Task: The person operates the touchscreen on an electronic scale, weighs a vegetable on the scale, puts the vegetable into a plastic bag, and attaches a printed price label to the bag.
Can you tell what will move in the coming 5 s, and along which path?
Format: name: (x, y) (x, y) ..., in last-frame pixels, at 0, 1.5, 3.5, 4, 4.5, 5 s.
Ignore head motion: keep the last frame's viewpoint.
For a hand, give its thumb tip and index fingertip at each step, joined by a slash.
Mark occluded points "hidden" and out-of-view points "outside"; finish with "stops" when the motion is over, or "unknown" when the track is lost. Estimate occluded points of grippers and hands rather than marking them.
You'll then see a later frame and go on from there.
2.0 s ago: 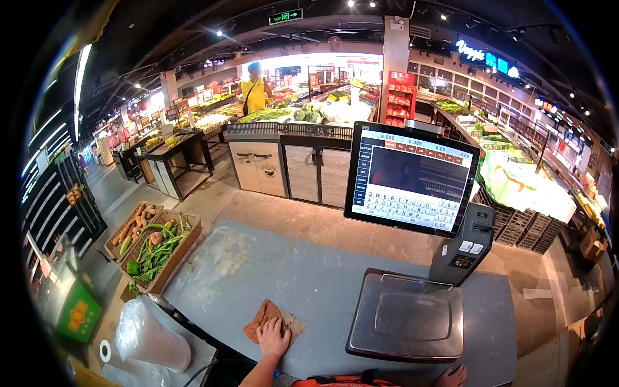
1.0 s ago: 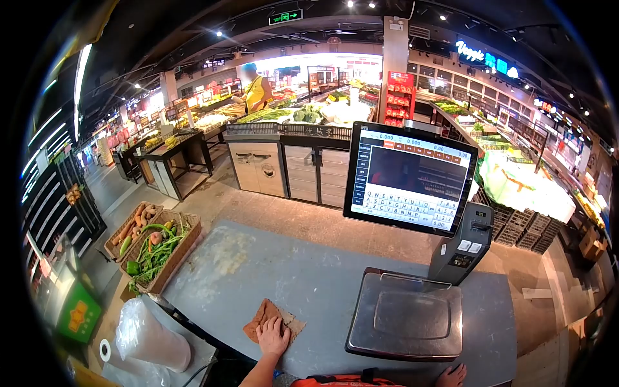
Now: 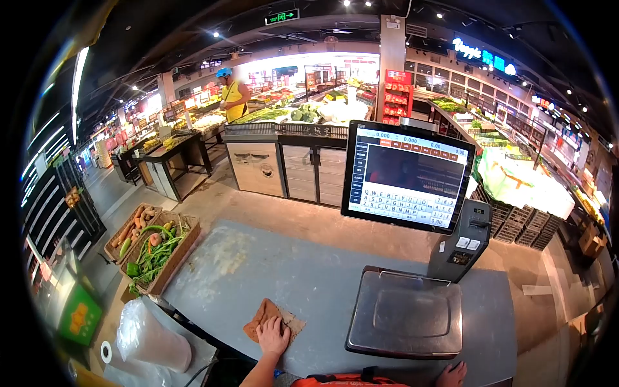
white daikon radish: hidden hidden (228, 224) (228, 224) (236, 281) (244, 290)
clear plastic bag: (158, 378) (158, 378) (158, 378) (158, 378) (158, 378) (176, 383)

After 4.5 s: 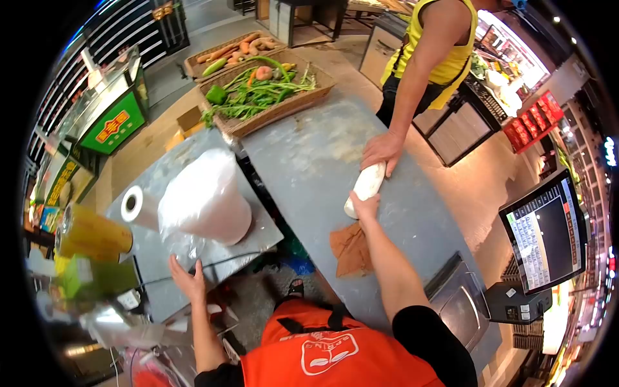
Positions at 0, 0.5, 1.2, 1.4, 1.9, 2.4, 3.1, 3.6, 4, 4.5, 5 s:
white daikon radish: (366, 188) (407, 231) (499, 332) (499, 335) (486, 330) stops
clear plastic bag: (183, 246) (206, 257) (350, 269) (362, 268) (366, 266) (365, 264) (393, 292) (416, 271) (430, 270) (436, 281) (435, 272)
left hand: (193, 263)/(173, 255) (218, 275)/(221, 272) (351, 291)/(351, 280) (364, 291)/(363, 279) (366, 289)/(365, 281) (354, 297)/(361, 284) (374, 303)/(374, 292) (393, 271)/(410, 268) (377, 250)/(383, 246) (403, 279)/(411, 257) (383, 247)/(386, 239)
right hand: (352, 195)/(371, 194) (407, 251)/(395, 243) (483, 323)/(474, 315) (484, 321)/(474, 313) (462, 341)/(477, 318) (478, 315)/(494, 297) (528, 239)/(531, 232) (467, 290)/(460, 286) (475, 284)/(467, 287) (469, 282)/(463, 289) (471, 301)/(476, 297)

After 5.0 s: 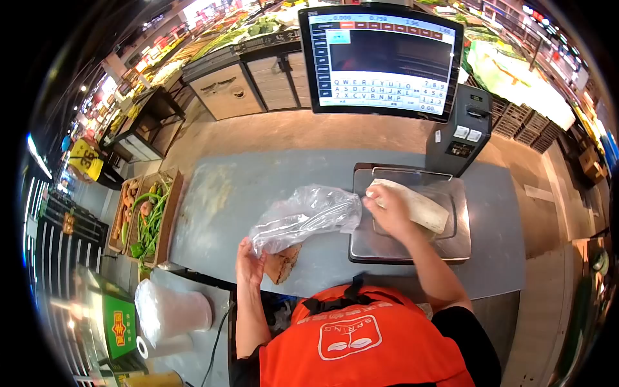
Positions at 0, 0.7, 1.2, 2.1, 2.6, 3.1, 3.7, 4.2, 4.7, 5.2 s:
white daikon radish: (413, 206) (357, 245) (316, 251) (276, 211) (291, 208) (290, 207) (287, 205) (290, 205) (286, 206) (279, 212)
clear plastic bag: (305, 218) (306, 250) (275, 230) (284, 218) (289, 232) (288, 226) (288, 228) (285, 229) (287, 229) (274, 233)
printed price label: hidden hidden hidden hidden hidden (472, 115) (472, 116) (473, 117) (363, 170) (287, 233)
left hand: (251, 244)/(250, 236) (262, 223)/(262, 232) (264, 238)/(263, 244) (266, 249)/(261, 249) (245, 270)/(249, 273) (254, 268)/(256, 273) (256, 279)/(253, 277) (255, 276)/(251, 274) (256, 277)/(253, 275) (248, 273)/(246, 273)
right hand: (365, 202)/(370, 191) (371, 247)/(351, 234) (312, 231)/(305, 244) (348, 178)/(345, 172) (367, 240)/(360, 239) (475, 113)/(472, 118) (465, 123)/(463, 127) (476, 116)/(475, 122) (372, 174)/(371, 178) (289, 234)/(299, 223)

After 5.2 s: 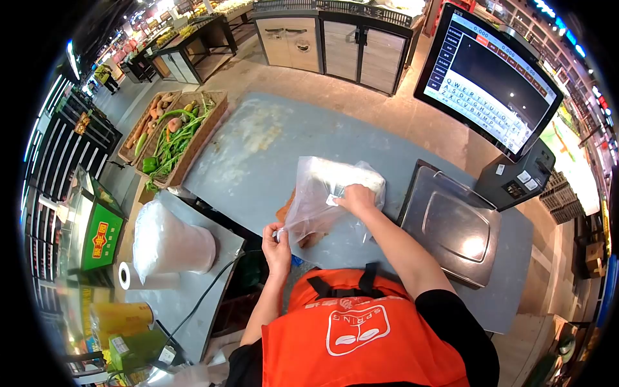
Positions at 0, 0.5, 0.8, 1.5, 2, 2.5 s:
white daikon radish: (346, 177) (345, 175) (334, 175) (326, 174) (273, 161) (215, 144)
clear plastic bag: (329, 196) (330, 194) (336, 193) (331, 181) (271, 152) (210, 143)
printed price label: (333, 200) (332, 191) (331, 188) hidden hidden hidden
left hand: (284, 229)/(282, 228) (281, 224)/(282, 225) (319, 233)/(323, 234) (354, 207)/(361, 218) (264, 92)/(268, 96) (208, 128)/(210, 130)
right hand: (336, 202)/(349, 195) (353, 239)/(367, 217) (356, 233)/(358, 227) (343, 242)/(344, 225) (370, 239)/(374, 220) (362, 236)/(361, 223)

